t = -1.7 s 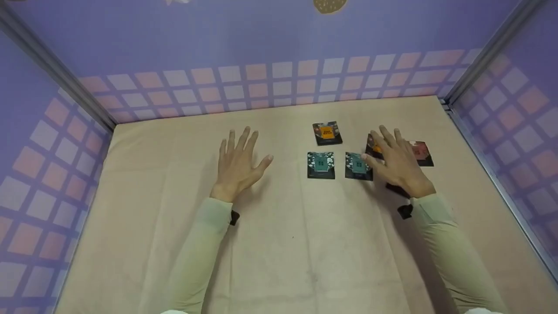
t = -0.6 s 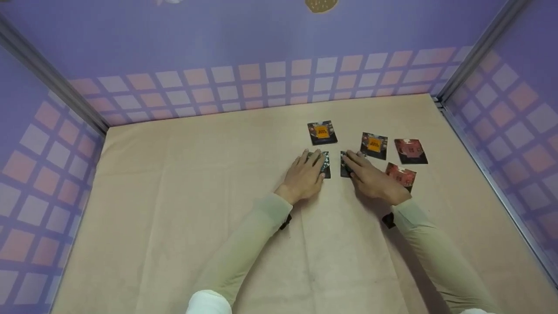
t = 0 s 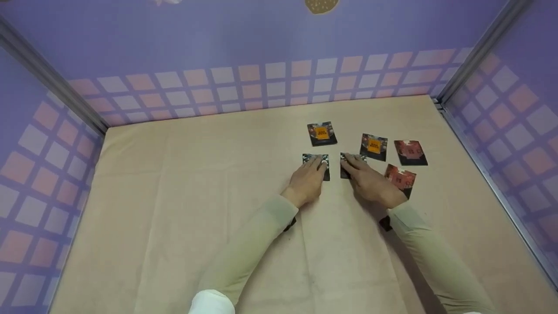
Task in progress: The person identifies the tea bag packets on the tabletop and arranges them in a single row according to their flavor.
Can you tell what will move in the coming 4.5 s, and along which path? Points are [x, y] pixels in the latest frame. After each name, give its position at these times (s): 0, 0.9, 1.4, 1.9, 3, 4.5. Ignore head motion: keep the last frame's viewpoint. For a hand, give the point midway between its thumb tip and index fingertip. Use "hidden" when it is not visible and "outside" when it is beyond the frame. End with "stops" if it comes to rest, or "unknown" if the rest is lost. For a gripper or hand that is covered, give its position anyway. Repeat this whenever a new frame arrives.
teal tea bag packet: [316, 167] [291, 173] [269, 177] [241, 183] [212, 195] [213, 195]
teal tea bag packet: [354, 167] [354, 167] [354, 167] [354, 167] [353, 166] [297, 181]
left hand: [320, 167] [294, 173] [272, 176] [245, 181] [217, 193] [218, 190]
right hand: [342, 166] [343, 165] [342, 165] [342, 165] [342, 165] [287, 179]

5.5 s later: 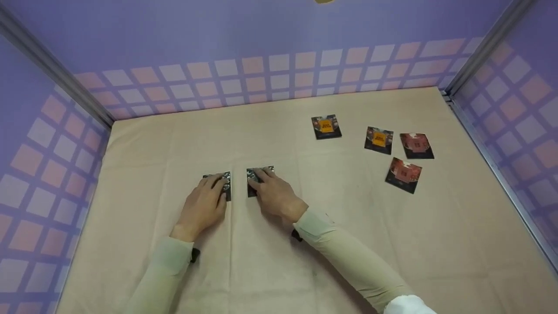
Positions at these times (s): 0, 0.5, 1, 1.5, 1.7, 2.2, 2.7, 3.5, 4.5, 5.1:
teal tea bag packet: [261, 181] [246, 184] stops
orange tea bag packet: [326, 126] [326, 126] [326, 126] [326, 126] [326, 126] [326, 126] [326, 126] [325, 129] [319, 145] [312, 157]
right hand: [251, 182] [237, 185] [235, 185] [248, 173] [262, 161] [292, 135] [311, 123] [315, 127] [309, 144] [301, 156]

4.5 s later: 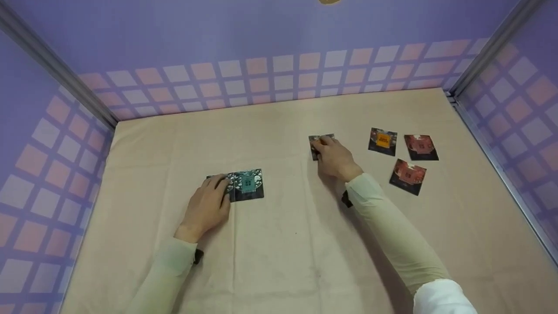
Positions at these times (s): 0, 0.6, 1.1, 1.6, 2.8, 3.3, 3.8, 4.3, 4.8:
orange tea bag packet: [323, 147] [315, 158] [305, 170] [294, 175] [277, 181] stops
right hand: [312, 145] [305, 157] [294, 168] [282, 173] [264, 180] [272, 174] [312, 150] [343, 139] [364, 134]

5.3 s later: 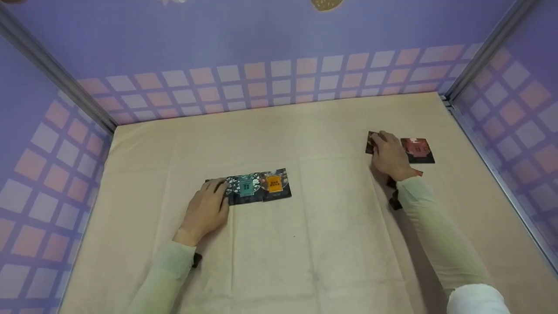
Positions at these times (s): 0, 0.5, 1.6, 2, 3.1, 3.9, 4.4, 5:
orange tea bag packet: [380, 145] [378, 145] [361, 157] [353, 162] [330, 173] [309, 178] [302, 180] [301, 180]
right hand: [371, 139] [369, 141] [351, 153] [342, 157] [319, 169] [298, 176] stops

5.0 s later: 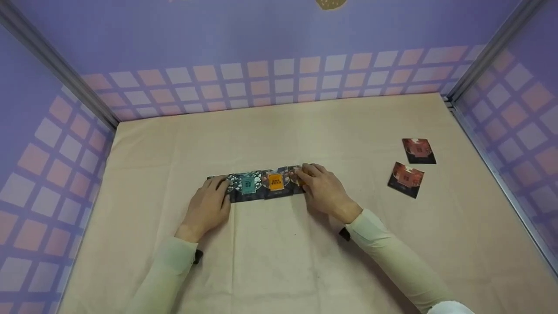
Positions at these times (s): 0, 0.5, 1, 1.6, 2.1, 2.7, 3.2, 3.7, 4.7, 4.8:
red tea bag packet: [405, 180] [405, 180] [405, 180] [405, 180] [406, 180] [401, 179] [383, 178] [368, 176] [341, 175] [338, 174]
right hand: [297, 174] [317, 171] [343, 167] [376, 173] [396, 173] [390, 175] [372, 174] [357, 174] [331, 173] [329, 173]

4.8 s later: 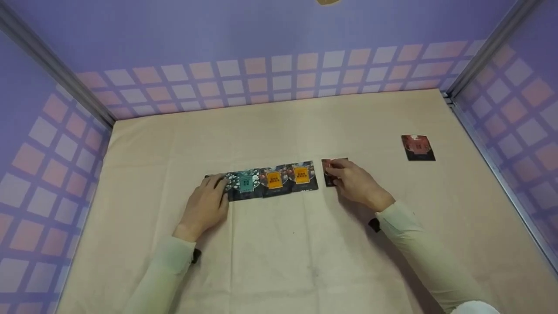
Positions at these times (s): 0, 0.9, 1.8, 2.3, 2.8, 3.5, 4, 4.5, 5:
red tea bag packet: [418, 147] [418, 147] [418, 147] [418, 147] [417, 148] [417, 149] [415, 152] [406, 156] [389, 162]
right hand: [327, 171] [318, 171] [355, 155] [380, 146] [399, 141] [409, 145] [405, 148] [396, 151] [380, 158]

